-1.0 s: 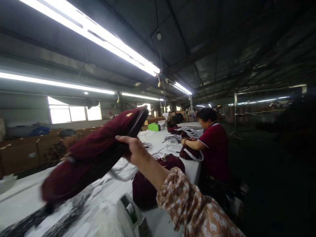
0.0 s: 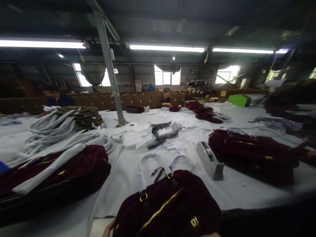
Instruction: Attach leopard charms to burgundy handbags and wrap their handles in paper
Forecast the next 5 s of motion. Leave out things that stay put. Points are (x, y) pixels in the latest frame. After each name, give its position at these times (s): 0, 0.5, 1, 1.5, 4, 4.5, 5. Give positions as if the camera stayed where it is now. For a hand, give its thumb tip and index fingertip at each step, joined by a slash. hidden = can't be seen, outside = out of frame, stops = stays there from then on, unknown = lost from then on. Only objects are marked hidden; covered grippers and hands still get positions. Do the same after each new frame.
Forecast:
burgundy handbag with gold zipper: hidden (165, 198) (177, 193) (174, 200) (182, 191) (170, 204) (172, 214)

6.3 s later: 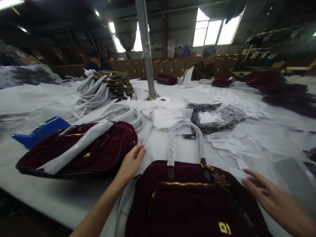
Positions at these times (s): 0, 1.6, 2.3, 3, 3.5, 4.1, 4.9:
burgundy handbag with gold zipper: (193, 204) (194, 224) outside stops
small white wrapping paper piece: hidden hidden (245, 168) (173, 226) (154, 225) (154, 221) (151, 228)
right hand: (242, 180)/(241, 169) (256, 199)/(246, 194) (246, 172)/(241, 169) outside/(172, 217) (153, 225)/(158, 216) (150, 233)/(149, 217) (155, 235)/(151, 211)

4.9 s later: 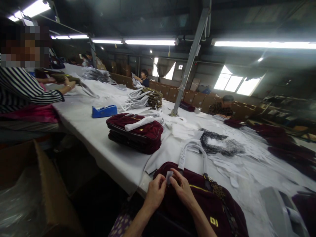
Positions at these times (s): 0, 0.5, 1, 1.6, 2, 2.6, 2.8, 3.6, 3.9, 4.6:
left hand: (166, 180)/(166, 184) (167, 181)/(169, 177) (167, 181)/(169, 182) (169, 182)/(170, 183) (168, 182)/(169, 185) (167, 183)/(170, 184) (168, 182)/(169, 183) (168, 188)/(173, 187) (167, 191)/(174, 185) (170, 183)/(171, 187)
right hand: (172, 178)/(170, 170) (170, 179)/(168, 176) (171, 179)/(169, 171) (170, 180)/(168, 179) (170, 180)/(168, 177) (170, 180)/(169, 180) (171, 179)/(169, 181) (172, 180)/(170, 182) (171, 176)/(170, 181) (176, 175)/(171, 180)

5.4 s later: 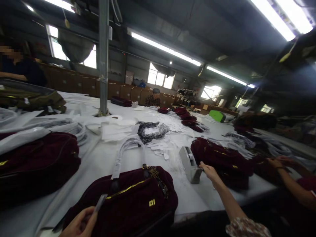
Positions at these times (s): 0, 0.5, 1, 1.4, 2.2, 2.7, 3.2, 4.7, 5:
small white wrapping paper piece: hidden hidden hidden (99, 203) (99, 201) (98, 204) (98, 205) (96, 209) (95, 207)
piece of clear tape: hidden (200, 167) (202, 180) (154, 188) (96, 208) (96, 208) hidden hidden hidden
right hand: (201, 163)/(200, 167) (201, 166)/(200, 168) (204, 180)/(203, 186) (158, 194)/(158, 194) (96, 208)/(100, 213) (94, 211)/(97, 214) (95, 211)/(96, 215) (94, 210)/(94, 212) (92, 213)/(94, 211)

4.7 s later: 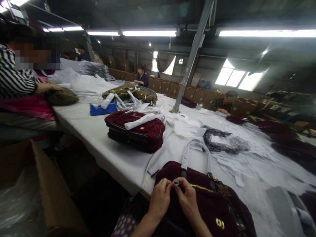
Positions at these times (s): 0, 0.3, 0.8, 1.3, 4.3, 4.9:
small white wrapping paper piece: hidden hidden hidden hidden (233, 173) (181, 168)
left hand: (170, 182)/(172, 188) (172, 184)/(174, 184) (170, 197)/(176, 186) (153, 175)/(158, 174) (168, 177)/(168, 173) (169, 176)/(170, 173)
right hand: (176, 183)/(175, 184) (175, 184)/(175, 184) (176, 181)/(178, 182) (176, 180)/(178, 180) (231, 171)/(231, 174) (182, 166)/(183, 166)

